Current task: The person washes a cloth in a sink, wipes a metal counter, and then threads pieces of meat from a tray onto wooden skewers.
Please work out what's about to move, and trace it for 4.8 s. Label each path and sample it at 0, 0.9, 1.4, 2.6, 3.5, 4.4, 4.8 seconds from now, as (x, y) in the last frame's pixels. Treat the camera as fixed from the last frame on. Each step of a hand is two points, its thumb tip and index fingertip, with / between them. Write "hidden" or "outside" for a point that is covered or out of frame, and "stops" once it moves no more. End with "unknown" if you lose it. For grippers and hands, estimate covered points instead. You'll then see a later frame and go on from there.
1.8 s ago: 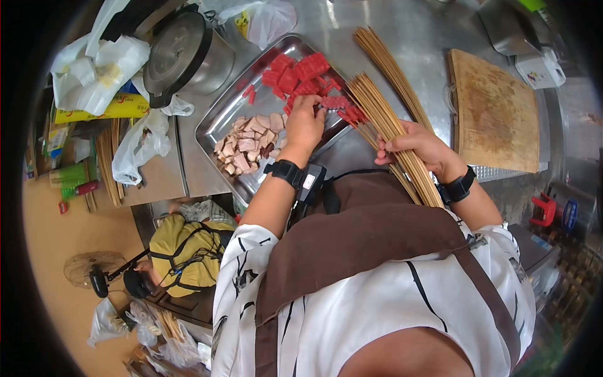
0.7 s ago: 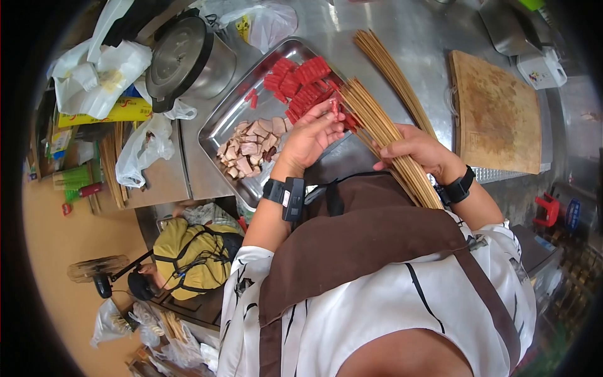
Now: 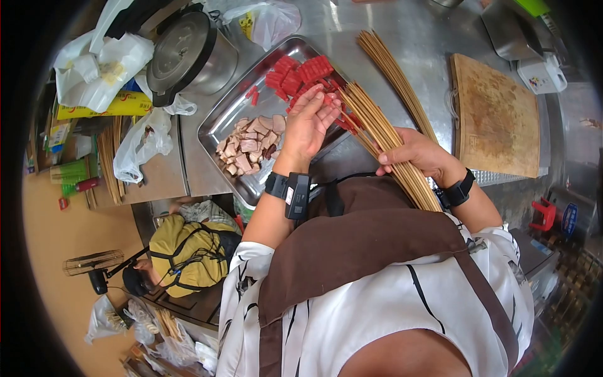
bundle of wooden skewers: (390, 146) (390, 145) (388, 146) (402, 143) (394, 145) stops
left hand: (318, 94)/(323, 87) (329, 102)/(328, 91) (335, 109)/(335, 100) (342, 119)/(341, 106) (317, 89)/(317, 79) (323, 92)/(325, 81) (329, 95)/(332, 85)
right hand: (382, 159)/(376, 148) (380, 158)/(376, 146) (381, 158)/(377, 147) (395, 149)/(388, 140) (384, 160)/(380, 149) stops

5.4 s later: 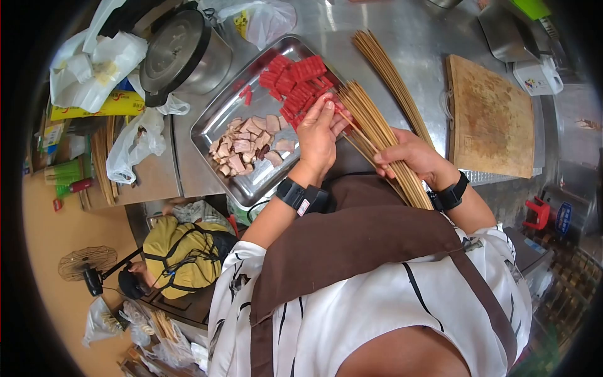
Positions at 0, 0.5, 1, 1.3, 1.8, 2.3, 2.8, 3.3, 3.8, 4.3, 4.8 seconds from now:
bundle of wooden skewers: (385, 144) (381, 145) (390, 142) (393, 141) (393, 145) (404, 146) (404, 146) (401, 153) (395, 157) (392, 157) (386, 153)
small red meat piece: (334, 102) (334, 101) (337, 113) hidden hidden hidden hidden hidden hidden hidden hidden
small red meat piece: hidden hidden hidden hidden hidden hidden hidden hidden (331, 127) (328, 133) (319, 105)
left hand: (329, 104)/(333, 95) (331, 105)/(335, 96) (330, 106)/(333, 100) (339, 105)/(342, 101) (338, 98)/(338, 90) (321, 117)/(317, 108) (327, 113)/(322, 106) (324, 112)/(323, 106) (322, 126)/(329, 119) (322, 135)/(331, 115) (311, 103)/(314, 92)
right hand: (378, 158)/(373, 147) (374, 160)/(370, 149) (380, 151)/(371, 139) (383, 152)/(374, 139) (382, 153)/(377, 144) (392, 148)/(390, 140) (392, 150)/(388, 141) (388, 155)/(383, 157) (378, 157)/(374, 151) stops

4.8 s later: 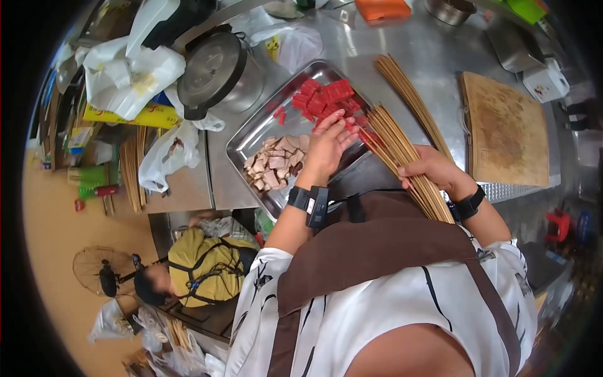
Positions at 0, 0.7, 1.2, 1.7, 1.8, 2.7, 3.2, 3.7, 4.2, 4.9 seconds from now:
small red meat piece: (348, 123) (347, 121) (346, 122) (360, 128) (362, 129) hidden hidden hidden hidden hidden
left hand: (341, 121)/(343, 111) (339, 120)/(341, 111) (343, 121)/(343, 109) (352, 124)/(354, 114) (354, 124)/(356, 115) (358, 131)/(359, 125) (345, 131)/(341, 125) (348, 127)/(345, 122) (337, 138)/(336, 132) (337, 116)/(341, 107)

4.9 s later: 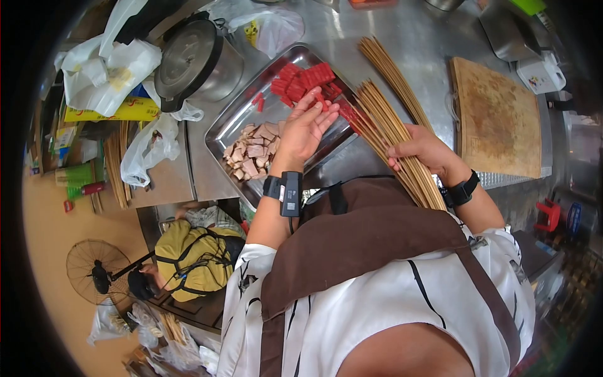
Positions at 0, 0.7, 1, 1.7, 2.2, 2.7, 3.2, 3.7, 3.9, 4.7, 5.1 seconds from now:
small red meat piece: (322, 102) (334, 102) (335, 102) (344, 108) (352, 115) hidden hidden hidden hidden hidden hidden
left hand: (317, 103)/(321, 92) (325, 97)/(328, 89) (327, 97)/(329, 89) (336, 101)/(339, 95) (344, 108)/(348, 101) (333, 111)/(335, 107) (335, 115)/(330, 109) (335, 114)/(332, 108) (334, 116)/(330, 110) (331, 117)/(326, 112) (330, 118)/(324, 110)

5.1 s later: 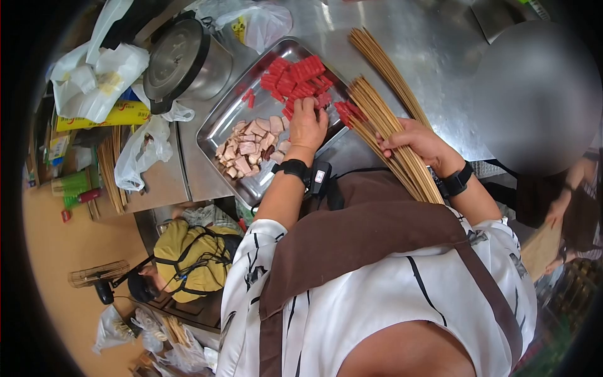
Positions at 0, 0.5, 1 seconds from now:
bundle of wooden skewers: (396, 139) (393, 140) (385, 133)
right hand: (385, 144)/(381, 137) (384, 144)/(380, 137) (378, 135)/(371, 127)

